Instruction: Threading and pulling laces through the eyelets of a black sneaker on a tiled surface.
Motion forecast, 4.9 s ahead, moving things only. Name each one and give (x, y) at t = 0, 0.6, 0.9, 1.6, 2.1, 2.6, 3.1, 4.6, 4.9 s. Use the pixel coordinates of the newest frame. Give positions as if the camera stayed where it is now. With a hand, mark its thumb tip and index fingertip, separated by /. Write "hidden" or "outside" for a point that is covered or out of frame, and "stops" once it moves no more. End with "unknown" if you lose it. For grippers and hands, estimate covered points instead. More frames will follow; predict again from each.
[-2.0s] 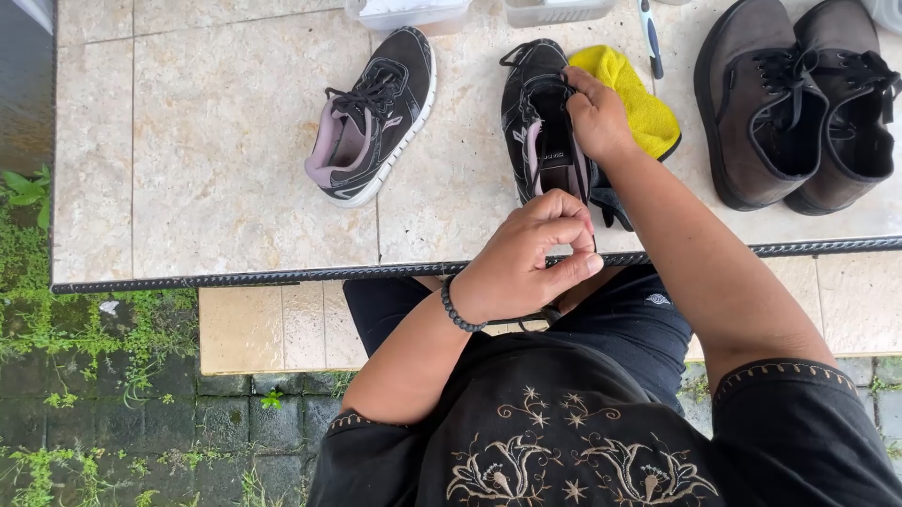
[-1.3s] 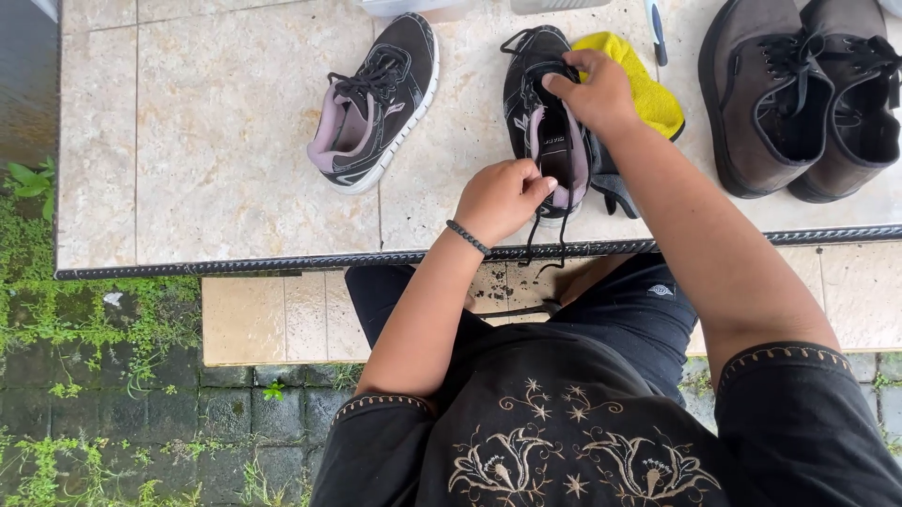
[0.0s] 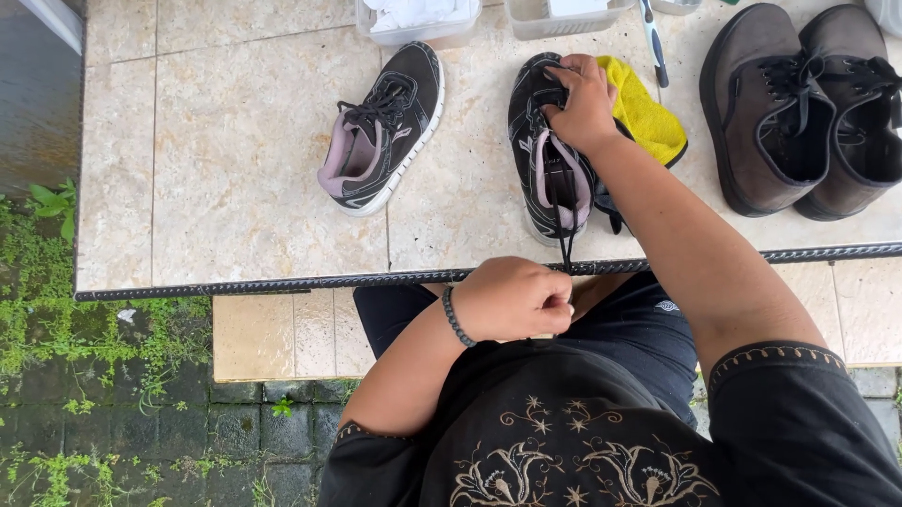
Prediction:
black shoelace: (562, 232) (540, 156) (541, 156) (572, 192) (569, 174) (539, 178) (557, 171) (577, 146) (574, 108)
left hand: (563, 310)/(541, 316) (579, 186)/(565, 198) (569, 181)/(560, 192) (594, 260)/(578, 268) (587, 226)/(571, 226) (539, 193)/(526, 206) (560, 215)/(547, 228) (560, 170)/(570, 155) (523, 175)/(547, 181)
right hand: (545, 109)/(549, 69) (563, 99)/(554, 66) (569, 97)/(558, 63) (572, 99)/(555, 69) (573, 99)/(556, 69) (572, 97)/(558, 65) (573, 100)/(554, 69) (599, 150)/(608, 119) (652, 68)/(675, 44)

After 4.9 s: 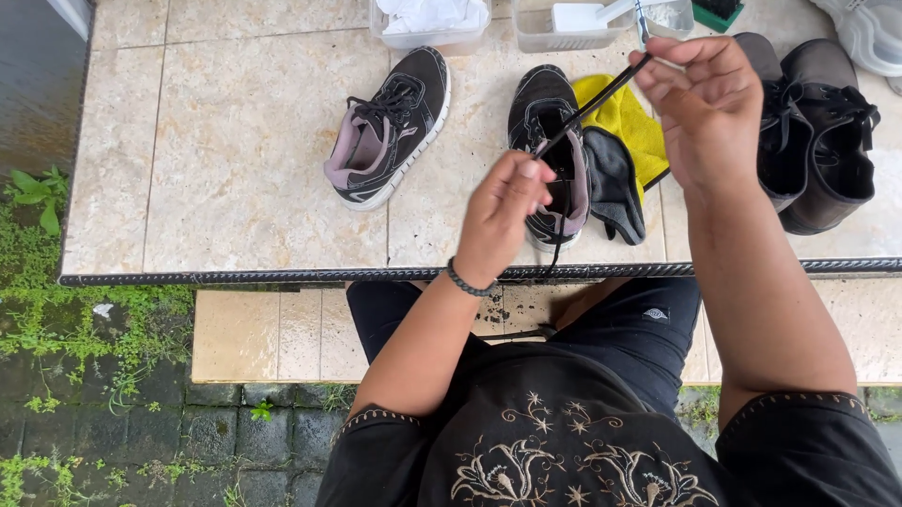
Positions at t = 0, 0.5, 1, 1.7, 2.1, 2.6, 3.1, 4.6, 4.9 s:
black shoelace: (581, 113) (552, 140) (568, 151) (535, 121) (579, 107) (542, 132) (541, 133) (542, 125) (542, 125)
left hand: (532, 171)/(552, 180) (527, 161)/(523, 176) (570, 167)/(554, 187) (520, 141)/(521, 120) (510, 146)/(520, 121) (506, 147)/(514, 119) (506, 148)/(516, 121) (527, 121)/(526, 126) (507, 107)/(508, 118)
right hand: (653, 81)/(675, 60) (587, 144)/(590, 97) (575, 174)/(575, 168) (540, 113)/(539, 110) (605, 43)/(615, 37) (544, 134)/(542, 130) (542, 139)/(544, 136) (545, 133)/(546, 117) (552, 147)/(569, 100)

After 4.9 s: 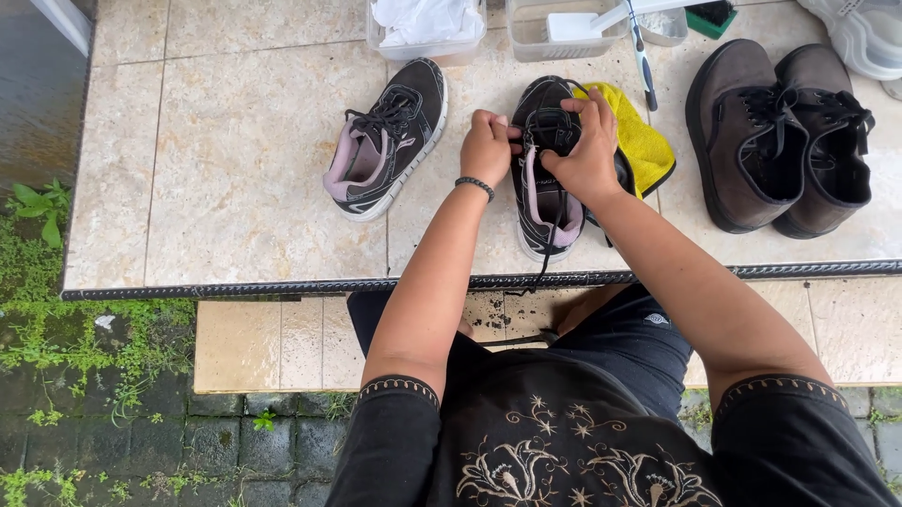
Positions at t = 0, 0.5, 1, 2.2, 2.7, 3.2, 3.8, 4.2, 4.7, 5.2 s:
black shoelace: (537, 132) (461, 110) (516, 141) (414, 134) (490, 153) (483, 203) (506, 181) (517, 189) (506, 172) (484, 177)
left hand: (502, 116)/(503, 126) (328, 85)/(337, 82) (520, 141)/(516, 131) (242, 151)/(245, 151) (494, 233)/(491, 206) (553, 259)/(536, 263) (451, 148)/(460, 158) (485, 157)/(468, 132) (456, 172)/(451, 198) (549, 192)/(550, 176)
right hand: (548, 155)/(563, 108) (548, 157)/(565, 105) (543, 180)/(572, 114) (587, 168)/(587, 132) (587, 169)/(579, 133) (586, 167)/(579, 134) (577, 218)/(564, 219) (599, 184)/(597, 183) (593, 165)/(589, 165) (544, 197)/(547, 183)

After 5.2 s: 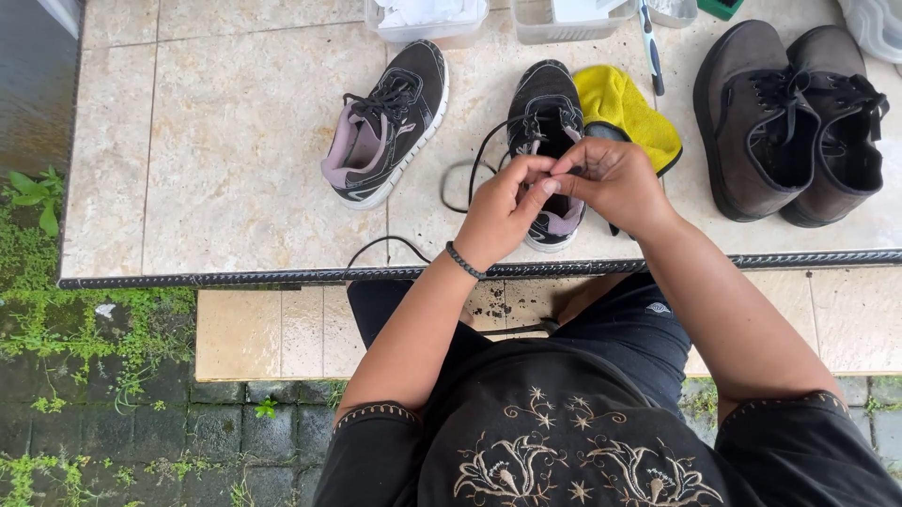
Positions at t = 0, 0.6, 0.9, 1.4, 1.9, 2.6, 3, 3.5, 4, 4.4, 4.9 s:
black shoelace: (486, 163) (488, 161) (485, 161) (527, 132) (478, 158) stops
left hand: (554, 179)/(554, 162) (554, 190)/(550, 185) (555, 182)/(551, 178) (530, 121)/(533, 128) (546, 113)/(549, 119) (551, 122)/(556, 130) (558, 122)/(560, 127) (559, 123)/(560, 129) (557, 124)/(559, 129) (555, 130)/(558, 130) (548, 124)/(559, 123)
right hand: (548, 185)/(551, 170) (553, 187)/(559, 188) (559, 161)/(561, 185) (555, 118)/(560, 97) (581, 124)/(568, 114) (580, 117)/(576, 113) (581, 117)/(575, 114) (579, 116)/(574, 112) (563, 117)/(571, 116) (575, 117)/(568, 120) (581, 111)/(578, 112)

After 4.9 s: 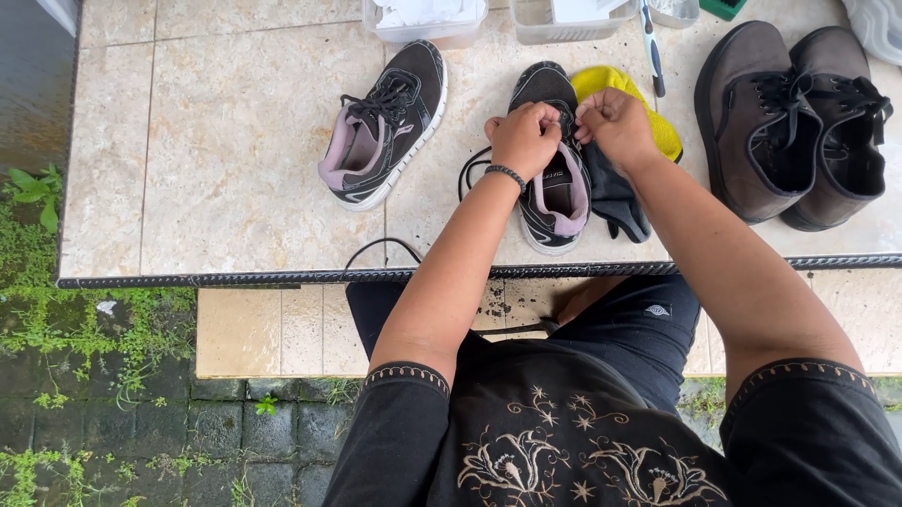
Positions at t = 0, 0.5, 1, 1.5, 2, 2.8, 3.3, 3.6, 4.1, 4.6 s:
left hand: (549, 125)/(560, 125) (553, 127)/(561, 130) (542, 125)/(563, 126) (549, 122)/(565, 123) (562, 121)/(566, 123) (555, 110)/(559, 119) (552, 114)/(553, 115) (549, 112)/(551, 116) (553, 114)/(546, 104) (555, 109)/(556, 116)
right hand: (583, 112)/(580, 113) (581, 118)/(577, 124) (573, 118)/(579, 119) (559, 122)/(575, 112) (584, 129)/(572, 114) (569, 105)/(564, 109) (564, 90)/(586, 118) (565, 77)/(568, 109) (562, 101)/(558, 104) (569, 92)/(568, 116)

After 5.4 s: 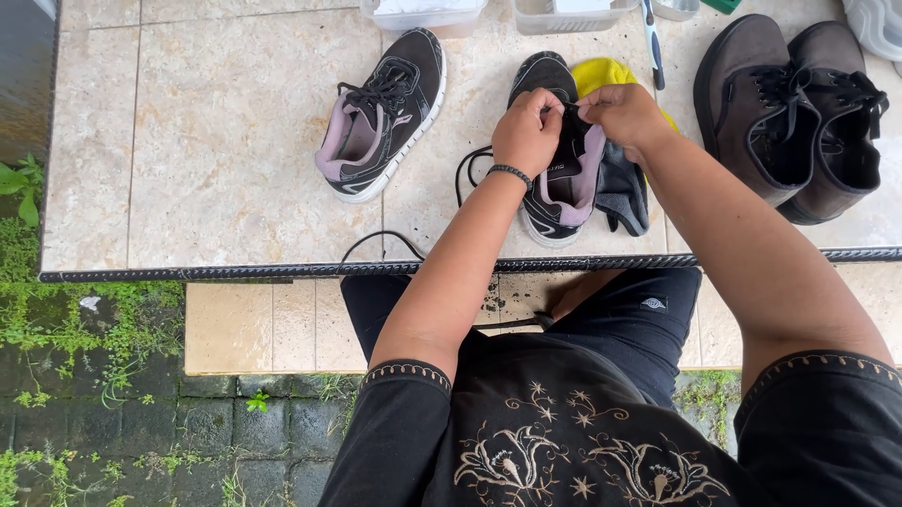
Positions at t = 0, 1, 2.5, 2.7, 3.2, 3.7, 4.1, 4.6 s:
right hand: (582, 111)/(578, 108) (580, 110)/(576, 106) (562, 110)/(569, 108) (565, 107)/(568, 107) (579, 105)/(573, 108) (573, 106)/(569, 108) (569, 108)/(576, 110) (582, 108)/(580, 111)

